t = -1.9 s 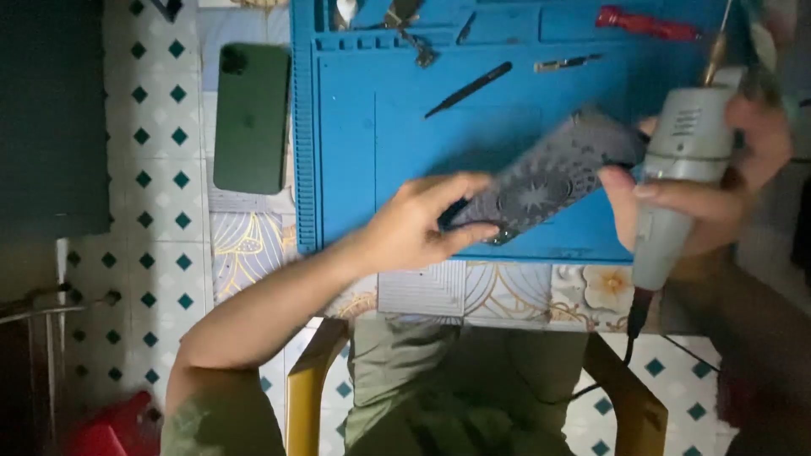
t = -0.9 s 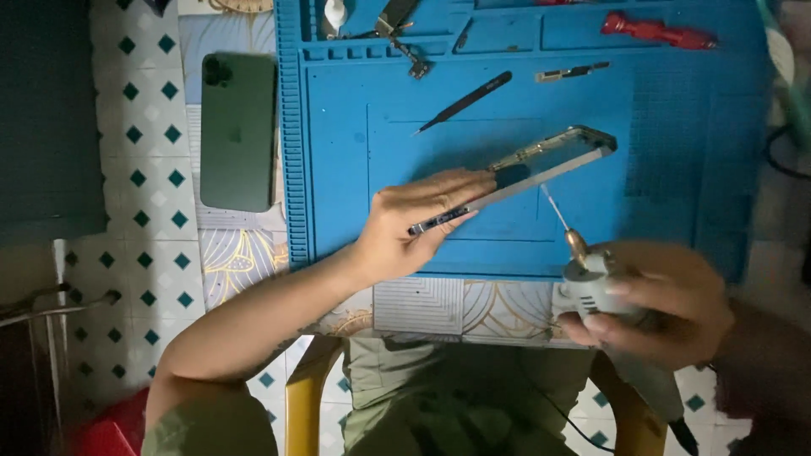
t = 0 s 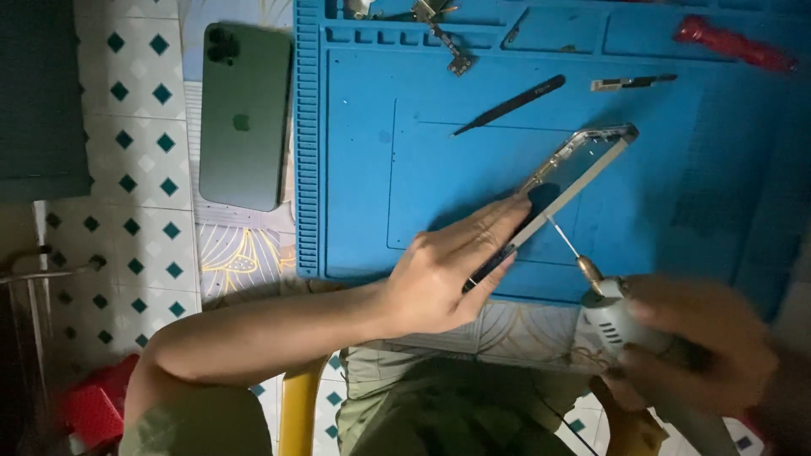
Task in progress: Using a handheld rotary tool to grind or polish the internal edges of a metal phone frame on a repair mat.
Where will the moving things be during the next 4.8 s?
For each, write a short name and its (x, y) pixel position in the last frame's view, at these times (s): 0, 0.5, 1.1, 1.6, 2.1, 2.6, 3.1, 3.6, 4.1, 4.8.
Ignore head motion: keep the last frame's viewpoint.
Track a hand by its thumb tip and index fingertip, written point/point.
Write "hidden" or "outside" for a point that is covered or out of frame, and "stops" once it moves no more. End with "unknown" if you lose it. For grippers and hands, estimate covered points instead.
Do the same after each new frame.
gray handheld rotary tool: (654, 358) (630, 360) (622, 364) (615, 371) (615, 372) (618, 371) (616, 376) (609, 380) (606, 383) (618, 375)
right hand: (630, 361)/(645, 307) (606, 374)/(620, 319) (591, 387)/(600, 372) (590, 386)/(594, 378) (592, 389)/(595, 374) (599, 383)/(607, 357) (593, 405)/(596, 384) (587, 399)/(591, 387) (587, 407)/(590, 382) (595, 395)/(598, 375)

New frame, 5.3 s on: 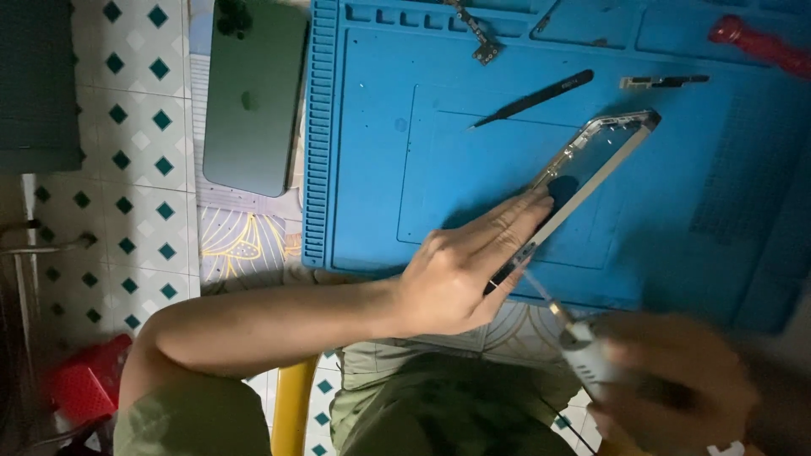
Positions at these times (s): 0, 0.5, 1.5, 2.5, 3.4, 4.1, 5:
gray handheld rotary tool: (620, 386) (614, 390) (626, 382) (621, 389) (642, 378) stops
right hand: (590, 399)/(598, 386) (591, 413)/(597, 385) (619, 394)/(625, 356) (592, 411)/(600, 396) (638, 390)/(631, 328) (644, 385)/(636, 324) (640, 398)/(643, 329)

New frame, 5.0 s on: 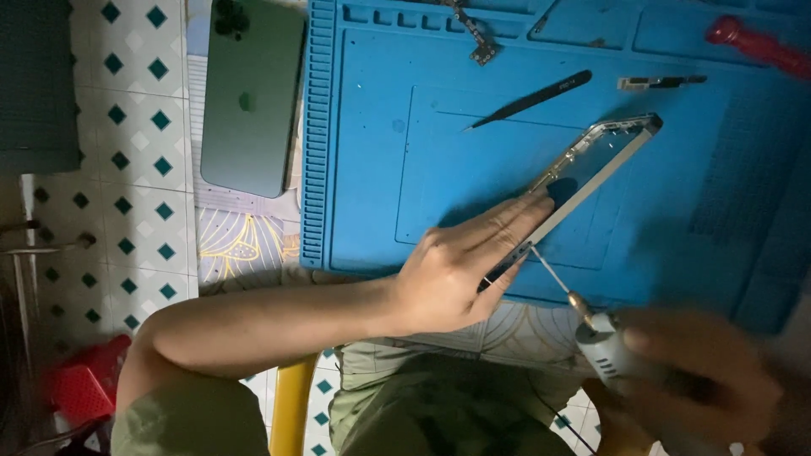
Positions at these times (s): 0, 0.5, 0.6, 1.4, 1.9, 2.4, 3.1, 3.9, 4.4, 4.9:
metal phone frame with patterned back: (572, 195) (574, 193) (570, 193) (572, 194) (572, 195) (571, 195) (572, 195) (571, 194) (571, 192) (523, 216)
gray handheld rotary tool: (637, 383) (654, 392) (650, 387) (639, 384) (640, 379) (640, 384) (633, 387) (633, 386) (652, 386) (678, 291)
left hand: (518, 255)/(542, 209) (519, 253)/(544, 209) (516, 253)/(539, 209) (517, 254)/(543, 209) (516, 254)/(541, 211) (516, 254)/(541, 210) (520, 254)/(541, 209) (517, 254)/(541, 210) (519, 253)/(541, 209) (494, 204)/(486, 162)
right hand: (637, 399)/(639, 330) (648, 416)/(642, 342) (653, 403)/(663, 343) (636, 396)/(635, 331) (643, 388)/(645, 326) (637, 390)/(641, 331) (628, 399)/(628, 340) (622, 406)/(633, 358) (653, 396)/(660, 333) (633, 260)/(691, 267)

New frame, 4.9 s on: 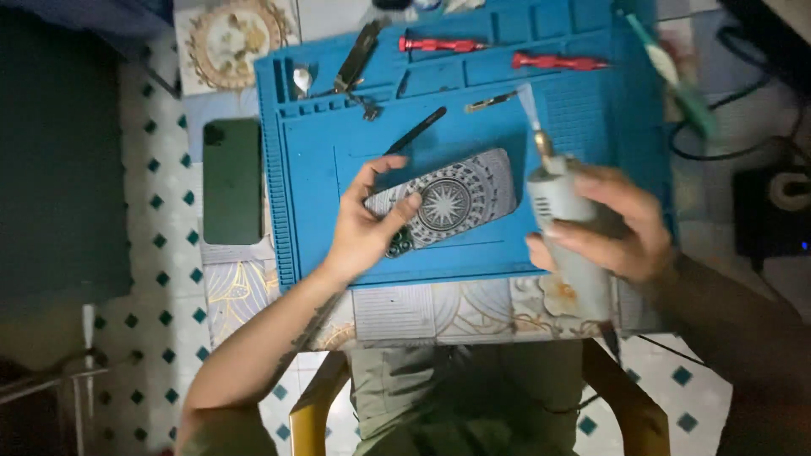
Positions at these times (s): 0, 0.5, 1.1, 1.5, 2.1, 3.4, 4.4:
metal phone frame with patterned back: (442, 203) (464, 182) stops
gray handheld rotary tool: (573, 237) (581, 234) (635, 262) (612, 255) (588, 217) (536, 105) hidden
left hand: (414, 195)/(406, 168) (473, 168)/(485, 151) (596, 137)/(621, 118) (602, 149)/(604, 118) (608, 186)/(600, 129) (807, 190)/outside (765, 163)/outside
right hand: (544, 225)/(564, 211) (529, 224)/(543, 241) (576, 233)/(582, 255) (558, 235)/(566, 250) (559, 193)/(583, 185) (553, 125)/(530, 112) (563, 155)/(572, 109)

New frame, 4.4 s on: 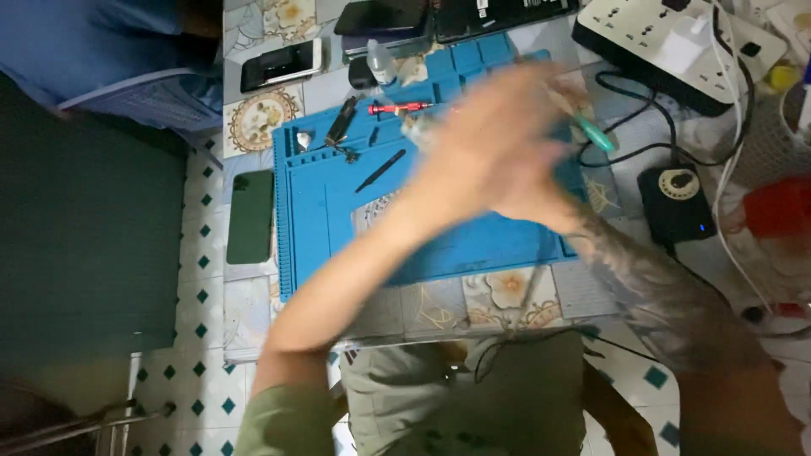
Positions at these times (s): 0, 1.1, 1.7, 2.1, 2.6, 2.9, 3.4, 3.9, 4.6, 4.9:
gray handheld rotary tool: hidden (437, 198) (428, 203) (436, 211) (436, 213) (442, 215) (443, 219) (441, 218) (451, 226) (449, 222)
left hand: (559, 145)/(568, 105) (350, 202)/(357, 199) (364, 209)/(374, 206) (380, 224)/(387, 212) (382, 221)/(385, 228) (388, 225)/(393, 227) (390, 233)/(389, 235) (383, 226)/(380, 255) (395, 235)/(395, 240) (390, 230)/(385, 252)
right hand: (455, 171)/(459, 140) (468, 225)/(453, 181) (447, 226)/(433, 185) (422, 236)/(403, 194) (404, 233)/(394, 220) (411, 237)/(403, 226) (411, 246)/(402, 229) (411, 247)/(405, 235) stops

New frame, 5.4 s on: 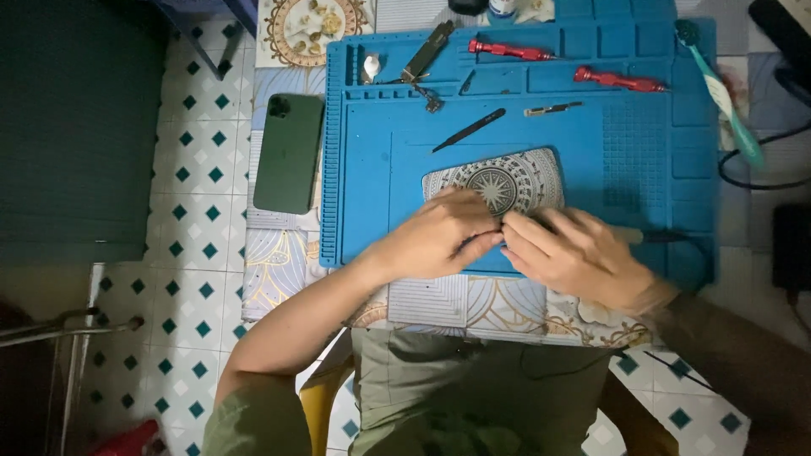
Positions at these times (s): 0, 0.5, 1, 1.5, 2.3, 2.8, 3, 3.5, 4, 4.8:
left hand: (500, 238)/(488, 250) (505, 246)/(495, 252) (511, 247)/(493, 245) (511, 244)/(492, 258) (510, 245)/(495, 256) (512, 248)/(495, 249) (518, 251)/(499, 248) (509, 239)/(488, 254) (506, 239)/(498, 239) (509, 226)/(507, 230)
right hand: (510, 247)/(505, 232) (517, 246)/(515, 240) (517, 242)/(517, 246) (513, 247)/(513, 239) (519, 243)/(520, 245) (522, 246)/(530, 255) (521, 249)/(522, 246) (511, 254)/(509, 236) (516, 247)/(505, 227) (528, 241)/(521, 223)

